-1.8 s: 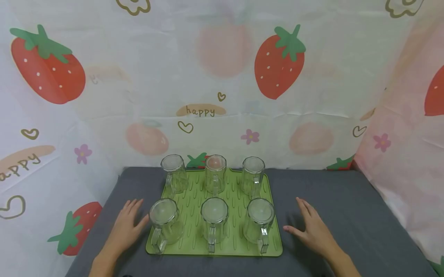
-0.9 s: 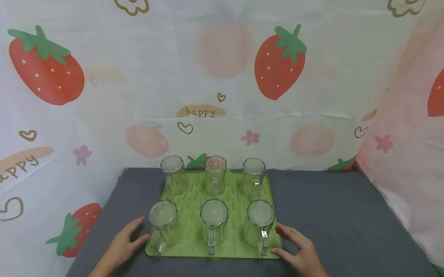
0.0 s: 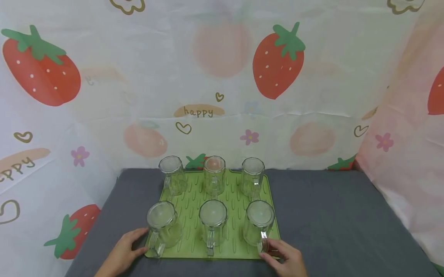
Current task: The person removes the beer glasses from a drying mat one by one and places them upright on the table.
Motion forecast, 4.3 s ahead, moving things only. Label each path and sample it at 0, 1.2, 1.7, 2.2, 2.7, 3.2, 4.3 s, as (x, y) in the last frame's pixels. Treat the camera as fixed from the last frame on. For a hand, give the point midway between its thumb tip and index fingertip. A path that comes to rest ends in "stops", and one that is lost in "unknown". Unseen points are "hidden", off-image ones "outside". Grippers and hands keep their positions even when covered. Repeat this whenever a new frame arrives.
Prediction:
clear beer glass with handle: (259, 223) (261, 222) (261, 221) (264, 212) (274, 200) (281, 183) (281, 167)
right hand: (255, 240) (266, 236) (271, 231) (279, 217) (286, 208) (293, 195) (295, 182)

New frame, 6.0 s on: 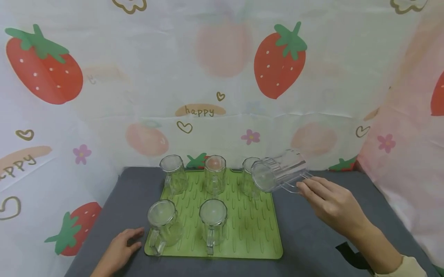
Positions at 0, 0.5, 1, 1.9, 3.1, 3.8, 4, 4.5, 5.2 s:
clear beer glass with handle: (280, 171) (275, 173) (272, 173) (265, 175) (257, 179) (254, 177) (253, 176) (248, 174) (250, 178)
left hand: (147, 229) (149, 186) (181, 162) (228, 158) (248, 169) (245, 168) (243, 167) (236, 167) (238, 172)
right hand: (291, 185) (287, 188) (284, 188) (277, 190) (270, 193) (270, 195) (271, 192) (279, 180) (275, 175)

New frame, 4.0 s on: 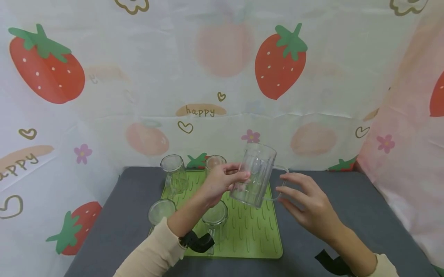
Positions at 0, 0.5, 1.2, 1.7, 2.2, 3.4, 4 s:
clear beer glass with handle: (253, 175) (249, 174) (251, 177) (252, 178) (252, 178) (258, 174) (272, 161)
left hand: (243, 167) (236, 167) (239, 172) (240, 173) (240, 173) (243, 170) (221, 170)
right hand: (271, 191) (279, 179) (275, 174) (275, 176) (274, 176) (280, 175) (291, 167)

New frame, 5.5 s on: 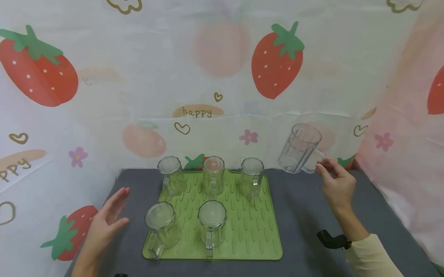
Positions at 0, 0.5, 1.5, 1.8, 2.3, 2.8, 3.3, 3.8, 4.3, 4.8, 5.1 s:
clear beer glass with handle: (300, 149) (302, 154) (299, 165) (298, 167) stops
left hand: (133, 197) (140, 214) (152, 236) stops
right hand: (309, 159) (310, 164) (301, 174) (299, 175) (297, 177) (292, 179) (294, 180) (292, 182) (274, 191) (252, 202) (239, 211)

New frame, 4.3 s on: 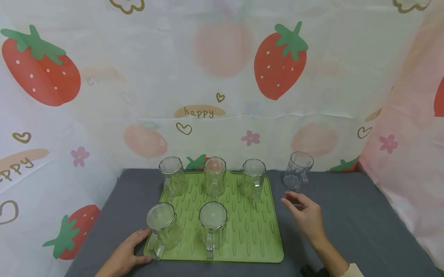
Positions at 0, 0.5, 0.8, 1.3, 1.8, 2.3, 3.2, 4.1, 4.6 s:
right hand: (276, 193) (254, 204) (240, 213) (219, 232) (207, 244) (204, 243) (207, 243) (227, 226) (232, 222)

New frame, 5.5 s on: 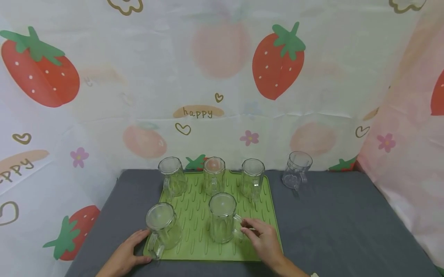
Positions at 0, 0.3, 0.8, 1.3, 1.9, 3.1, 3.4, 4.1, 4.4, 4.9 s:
clear beer glass with handle: (223, 218) (224, 214) (231, 206) (238, 194) (247, 183) (254, 171) stops
left hand: (156, 237) (156, 237) (156, 237) (156, 237) (156, 237) (156, 237) (156, 238) (145, 217) (145, 197) (162, 171)
right hand: (236, 219) (239, 216) (246, 207) (253, 198) (262, 190) (273, 185) (273, 184) (272, 186) (271, 187) (268, 187)

